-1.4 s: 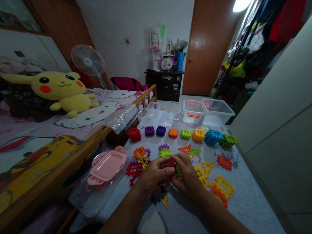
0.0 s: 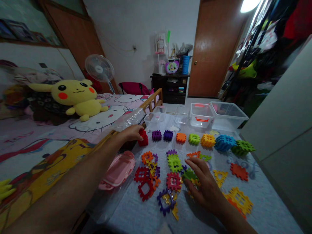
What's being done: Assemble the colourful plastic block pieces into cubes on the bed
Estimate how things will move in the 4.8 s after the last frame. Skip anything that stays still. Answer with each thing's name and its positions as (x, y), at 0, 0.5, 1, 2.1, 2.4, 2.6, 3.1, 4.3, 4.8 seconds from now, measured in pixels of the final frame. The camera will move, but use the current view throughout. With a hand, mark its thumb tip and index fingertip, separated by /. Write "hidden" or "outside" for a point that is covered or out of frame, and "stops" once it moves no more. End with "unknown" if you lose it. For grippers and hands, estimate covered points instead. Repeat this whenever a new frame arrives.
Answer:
red square window piece: (174, 181) (174, 181) (174, 181) (189, 169) (188, 170) (192, 170) (190, 170) (184, 189) (182, 184)
red square frame piece: (146, 189) (146, 189) (146, 189) (151, 186) (155, 184) (156, 183) (175, 179) hidden hidden
left hand: (140, 140)/(144, 136) (141, 140)/(145, 136) (158, 158)/(163, 144) (150, 193)/(157, 170) (152, 190)/(163, 174) (154, 188)/(165, 175) (175, 171)/(175, 163) (184, 183)/(185, 163) (177, 184)/(183, 163)
right hand: (189, 178)/(185, 161) (189, 179)/(185, 161) (189, 177)/(183, 169) (191, 173)/(188, 161) (190, 174)/(187, 160) (191, 174)/(189, 158) (189, 177)/(188, 159) (183, 190)/(174, 171) (181, 195)/(178, 176)

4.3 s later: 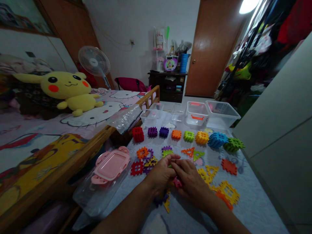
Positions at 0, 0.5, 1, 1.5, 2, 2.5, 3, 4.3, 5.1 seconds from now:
red square window piece: (177, 182) (175, 178) (178, 171) (176, 172) (175, 170) (176, 171) (176, 170) (138, 131) (136, 130)
orange square window piece: (142, 153) (142, 153) (142, 153) (142, 153) (142, 153) (142, 153) (142, 153) (142, 153) (159, 155)
left hand: (177, 177)/(179, 158) (171, 178)/(178, 158) (174, 182)/(180, 164) (173, 182)/(179, 166) (171, 179)/(178, 165) (173, 180)/(178, 165) (172, 180)/(178, 166) (141, 134)/(141, 123) (146, 155)/(151, 149)
right hand: (177, 184)/(169, 166) (174, 188)/(172, 170) (180, 180)/(176, 163) (180, 180)/(176, 164) (179, 178)/(176, 161) (180, 179)/(177, 158) (179, 178)/(177, 160) (183, 171)/(179, 162) (184, 168)/(180, 166)

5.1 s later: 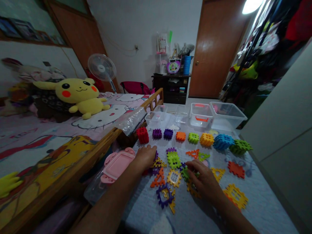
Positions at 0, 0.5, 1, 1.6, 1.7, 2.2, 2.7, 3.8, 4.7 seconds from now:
orange square window piece: (164, 156) (175, 158) (181, 165) (202, 158) (202, 158) (200, 159) (204, 160) (180, 135) (181, 134)
red square window piece: (142, 169) (142, 169) (142, 169) (142, 169) (142, 169) (149, 165) (156, 165) (152, 164) (154, 168)
left hand: (151, 156)/(156, 151) (176, 167)/(180, 145) (164, 164)/(170, 155) (163, 175)/(163, 163) (164, 177)/(165, 163) (162, 175)/(166, 166) (153, 167)/(158, 160) (148, 168)/(150, 155) (152, 164)/(155, 157)
right hand: (189, 170)/(185, 168) (192, 167)/(188, 164) (188, 169)/(184, 157) (202, 163)/(199, 151) (203, 164)/(200, 152) (198, 163)/(199, 152) (206, 165)/(204, 156) (182, 137)/(182, 131) (182, 173)/(180, 159)

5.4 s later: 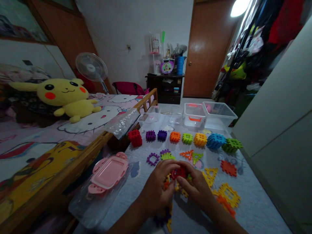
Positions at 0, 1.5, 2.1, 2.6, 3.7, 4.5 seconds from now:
red square window piece: (178, 172) (134, 132) stops
green solid square piece: (183, 175) (183, 175) (183, 175) (183, 175) (184, 173) (188, 164)
left hand: (172, 181)/(181, 167) (134, 138)/(136, 131) (135, 140)/(137, 134) (159, 152)/(161, 138) (162, 164)/(166, 159) (166, 167)/(170, 159)
right hand: (177, 177)/(175, 164) (189, 166)/(185, 175) (188, 166)/(186, 174) (198, 160)/(192, 164) (193, 171)/(185, 165) (190, 169)/(188, 152)

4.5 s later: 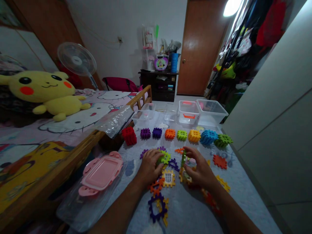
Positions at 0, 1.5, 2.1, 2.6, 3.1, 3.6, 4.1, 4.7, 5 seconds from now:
lime green square block pieces: (164, 158) (156, 154) (155, 155) (152, 152) (155, 151) (161, 155) (162, 157) (162, 160) (162, 161)
left hand: (162, 164)/(165, 156) (157, 156)/(153, 147) (156, 155)/(153, 147) (155, 153)/(152, 145) (155, 152)/(156, 146) (164, 162)/(161, 149) (165, 165)/(163, 150) (164, 167)/(161, 149) (164, 168)/(164, 151)
right hand: (185, 164)/(183, 148) (184, 171)/(181, 166) (181, 169)/(178, 165) (160, 157)/(159, 153) (169, 154)/(164, 156) (169, 156)/(164, 155) (167, 157)/(165, 158) (167, 166)/(159, 152) (168, 168)/(159, 153)

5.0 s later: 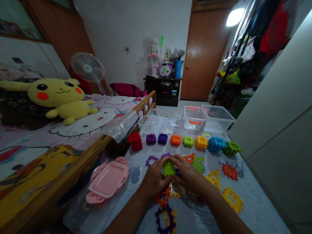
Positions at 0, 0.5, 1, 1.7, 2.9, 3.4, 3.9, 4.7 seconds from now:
lime green square block pieces: (169, 169) (171, 166) (169, 165) (166, 162) (201, 144) (187, 138) stops
left hand: (171, 177)/(170, 158) (172, 176)/(170, 155) (169, 163)/(167, 159) (169, 162)/(167, 158) (163, 160)/(162, 155) (161, 159)/(159, 154) (161, 159)/(159, 154) (161, 164)/(164, 159)
right hand: (175, 177)/(166, 160) (179, 175)/(170, 161) (174, 174)/(167, 157) (168, 169)/(165, 162) (199, 150)/(198, 140) (187, 143)/(188, 137) (191, 144)/(191, 134) (197, 168)/(196, 160)

